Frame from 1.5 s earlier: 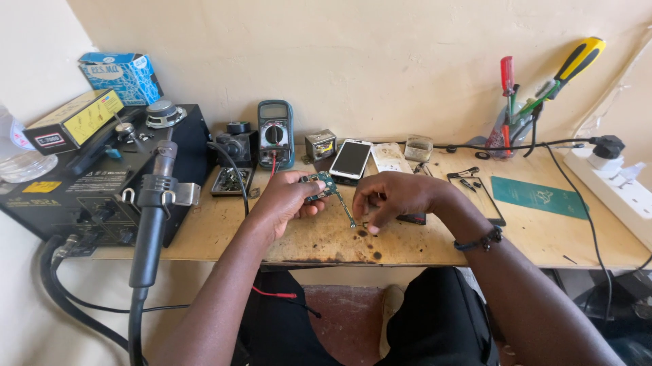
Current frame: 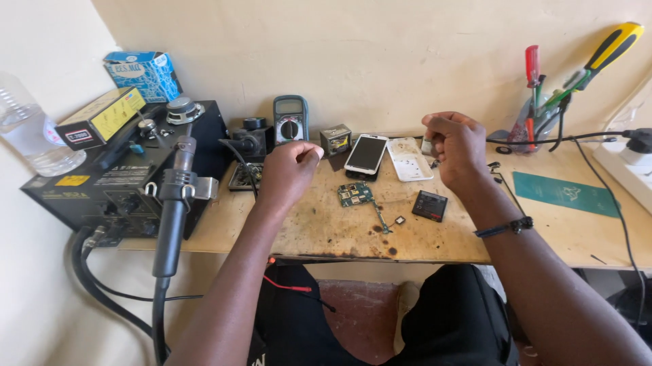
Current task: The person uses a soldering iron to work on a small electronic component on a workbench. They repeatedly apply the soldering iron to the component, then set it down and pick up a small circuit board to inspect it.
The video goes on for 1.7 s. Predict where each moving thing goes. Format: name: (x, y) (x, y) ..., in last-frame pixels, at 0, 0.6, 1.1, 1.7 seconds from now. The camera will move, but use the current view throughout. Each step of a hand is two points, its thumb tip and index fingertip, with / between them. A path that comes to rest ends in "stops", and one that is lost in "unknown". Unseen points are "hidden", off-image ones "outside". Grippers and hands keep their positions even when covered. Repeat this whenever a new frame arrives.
left hand: (321, 152)/(324, 149) (353, 185)/(356, 177) (350, 174)/(352, 166) (343, 173)/(343, 165)
right hand: (427, 118)/(429, 120) (458, 86)/(451, 84) (484, 90)/(476, 89) (423, 169)/(416, 166)

